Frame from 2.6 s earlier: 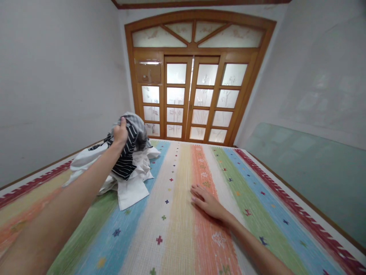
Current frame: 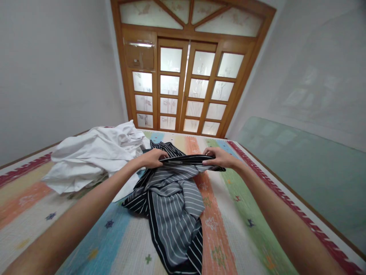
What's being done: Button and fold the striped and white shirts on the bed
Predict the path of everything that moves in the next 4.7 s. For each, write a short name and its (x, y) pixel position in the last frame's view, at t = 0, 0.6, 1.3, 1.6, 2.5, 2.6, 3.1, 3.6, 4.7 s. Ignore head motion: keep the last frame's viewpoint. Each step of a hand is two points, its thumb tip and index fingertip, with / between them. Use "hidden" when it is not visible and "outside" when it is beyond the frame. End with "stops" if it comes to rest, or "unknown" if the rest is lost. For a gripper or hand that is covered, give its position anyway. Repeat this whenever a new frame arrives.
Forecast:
black shirt with white stripes: (174, 192) (180, 177) (206, 154) (194, 172) (187, 193) (187, 193) (185, 186) (190, 186) (186, 184)
left hand: (160, 164)/(167, 164) (151, 144)/(153, 144) (143, 100)/(143, 105) (144, 105)/(144, 108) (159, 142)/(159, 143) (161, 142)/(160, 144) (161, 156)/(162, 157) (185, 147)/(186, 151) (160, 160)/(158, 160)
right hand: (203, 163)/(205, 161) (235, 152)/(235, 154) (321, 89)/(316, 89) (245, 117)/(247, 120) (178, 164)/(181, 160) (178, 163)/(182, 159) (183, 157)/(185, 152) (190, 148)/(186, 153) (192, 147)/(190, 146)

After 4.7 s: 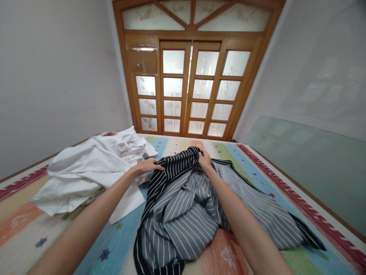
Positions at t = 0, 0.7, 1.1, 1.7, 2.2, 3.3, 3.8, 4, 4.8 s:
left hand: (165, 171)/(162, 171) (117, 143)/(107, 144) (139, 151)/(139, 142) (193, 176)/(189, 161) (202, 158)/(197, 159) (192, 155)/(191, 158) (189, 157)/(189, 161) (193, 155)/(193, 157) (153, 262)/(156, 235)
right hand: (200, 154)/(197, 152) (193, 156)/(194, 157) (222, 161)/(222, 163) (279, 216)/(292, 227) (230, 212)/(220, 195) (251, 264)/(242, 257) (275, 190)/(275, 195) (277, 181)/(279, 179) outside

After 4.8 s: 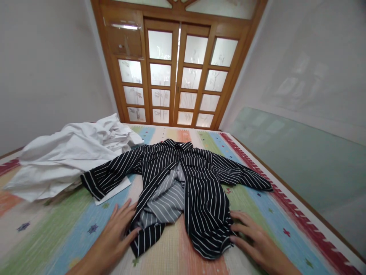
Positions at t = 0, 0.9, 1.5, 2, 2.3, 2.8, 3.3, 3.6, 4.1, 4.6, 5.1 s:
black shirt with white stripes: (178, 183) (177, 184) (178, 186) (175, 188) (173, 200) (174, 198) (173, 205) (172, 206) (171, 196) (169, 187) (173, 184)
left hand: (138, 230)/(141, 210) (117, 226)/(127, 196) (127, 243)/(133, 222) (88, 195)/(84, 186) (75, 225)/(77, 219) (74, 180)/(77, 172) (102, 201)/(105, 200) (150, 190)/(142, 198) (160, 178)/(160, 162) (168, 157)/(166, 152) (172, 147)/(174, 147)
right hand: (233, 239)/(228, 234) (251, 225)/(246, 228) (251, 241)/(238, 227) (279, 199)/(287, 213) (273, 217)/(285, 226) (282, 181)/(284, 192) (235, 182)/(225, 178) (202, 251)/(189, 236) (184, 161)/(181, 157) (179, 149)/(179, 146) (179, 147)/(180, 146)

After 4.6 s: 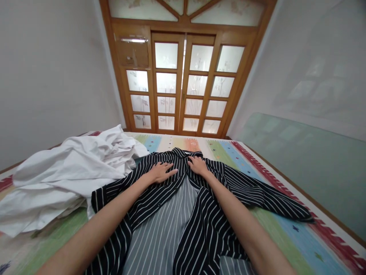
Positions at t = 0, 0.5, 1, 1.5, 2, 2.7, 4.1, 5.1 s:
black shirt with white stripes: (177, 206) (182, 201) (184, 201) stops
left hand: (176, 173)/(173, 165) (180, 159)/(182, 160) (184, 156)/(185, 158) (185, 155)/(187, 155) (188, 156)/(188, 155) (188, 156)/(188, 155) (187, 155)/(186, 153) (188, 155)/(184, 154)

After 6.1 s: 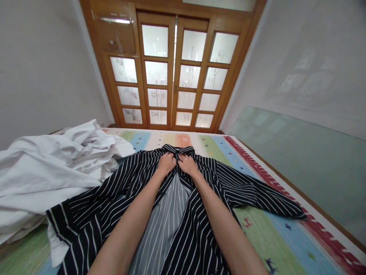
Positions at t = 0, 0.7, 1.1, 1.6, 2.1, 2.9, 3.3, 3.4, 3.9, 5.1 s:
black shirt with white stripes: (174, 204) (173, 208) (174, 207) (174, 209) (175, 211) stops
left hand: (173, 159)/(176, 158) (175, 170)/(177, 167) (175, 164)/(177, 165) (175, 163)/(177, 164) (176, 163)/(178, 163) stops
right hand: (179, 161)/(175, 156) (177, 163)/(176, 164) (178, 165)/(177, 166) (181, 162)/(178, 164) stops

